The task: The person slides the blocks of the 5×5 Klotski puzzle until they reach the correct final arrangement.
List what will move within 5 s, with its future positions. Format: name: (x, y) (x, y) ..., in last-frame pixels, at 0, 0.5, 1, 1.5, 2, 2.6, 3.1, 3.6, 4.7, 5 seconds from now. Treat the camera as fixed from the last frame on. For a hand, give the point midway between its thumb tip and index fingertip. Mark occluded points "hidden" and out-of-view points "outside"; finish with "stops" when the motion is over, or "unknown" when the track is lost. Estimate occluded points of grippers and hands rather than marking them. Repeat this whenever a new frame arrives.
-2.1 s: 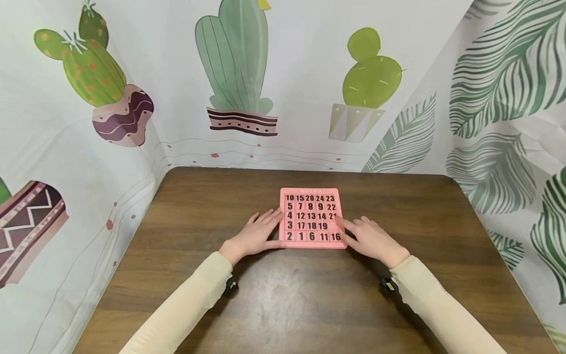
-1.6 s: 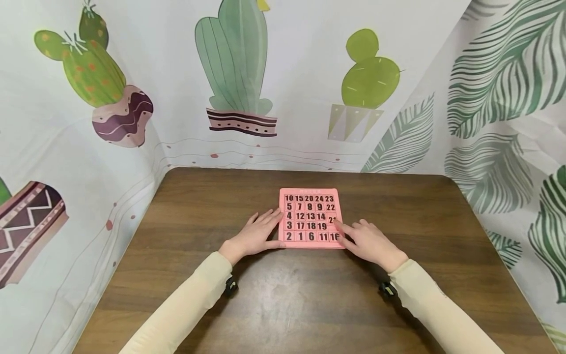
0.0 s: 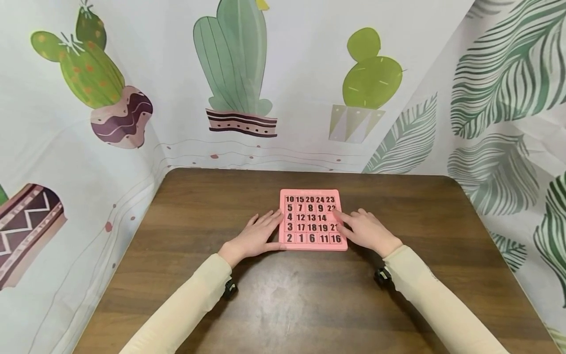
right hand: (337, 221) (338, 228) (338, 230) (337, 214) (336, 212) (335, 219) (334, 217) (323, 208) (329, 207) (332, 207)

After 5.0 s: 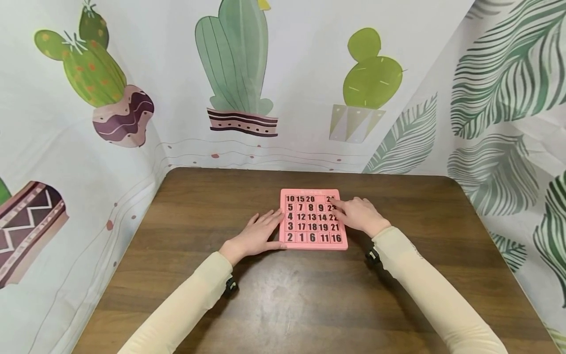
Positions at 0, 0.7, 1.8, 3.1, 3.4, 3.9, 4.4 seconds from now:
right hand: (332, 206) (317, 206) (322, 206) (312, 207) (305, 206) (308, 206) (315, 206)

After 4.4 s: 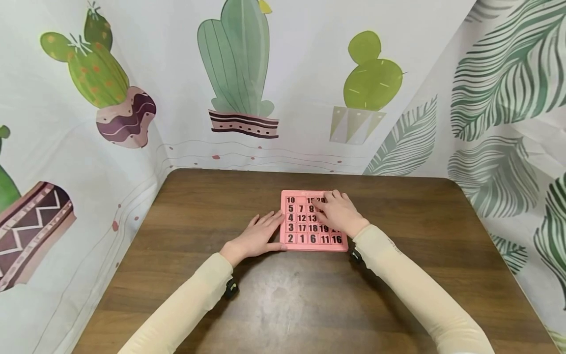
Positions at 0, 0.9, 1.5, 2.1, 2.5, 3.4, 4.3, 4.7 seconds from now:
right hand: (315, 208) (294, 207) (295, 209) (304, 209) (297, 218) (293, 212) (295, 231) (296, 230)

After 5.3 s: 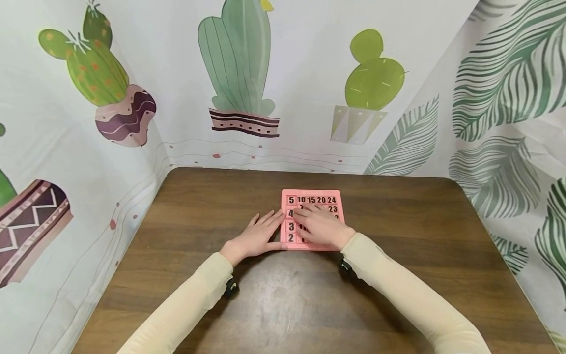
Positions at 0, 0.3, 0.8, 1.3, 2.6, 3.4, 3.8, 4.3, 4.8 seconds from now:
right hand: (295, 223) (295, 220) (295, 222) (295, 228) (296, 237) (294, 232) (295, 246) (296, 251) (296, 245)

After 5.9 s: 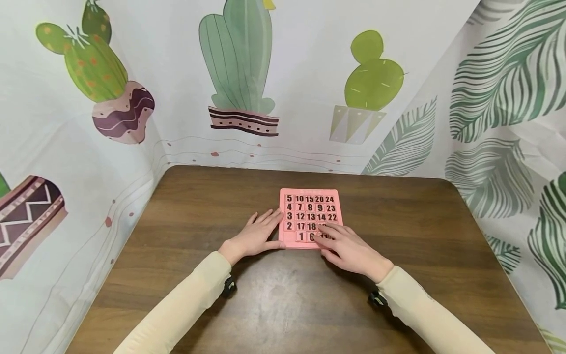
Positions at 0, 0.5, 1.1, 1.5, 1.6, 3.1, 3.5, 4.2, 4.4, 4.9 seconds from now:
pink tile number 6: (312, 237) (312, 237) (312, 237) (312, 237) (312, 237) (301, 236) stops
pink tile number 11: hidden hidden hidden hidden (324, 237) (324, 237) (323, 237) (315, 237) stops
right hand: (318, 245) (310, 247) (303, 246) (322, 244) (323, 246) (330, 247) (332, 248) (319, 248) (316, 248) (325, 244)

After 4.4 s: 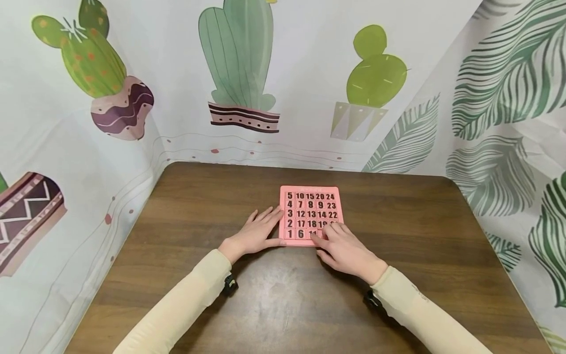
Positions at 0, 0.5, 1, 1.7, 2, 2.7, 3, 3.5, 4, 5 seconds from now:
pink tile number 21: (334, 224) (334, 224) (334, 224) (334, 224) (334, 224) (335, 225) (334, 225) (335, 236) stops
pink tile number 16: hidden hidden (335, 236) (330, 235) (325, 235) stops
right hand: (316, 246) (325, 242) (345, 243) (340, 244) (336, 244) (342, 231) (342, 232) (344, 242) (344, 241) (342, 227)

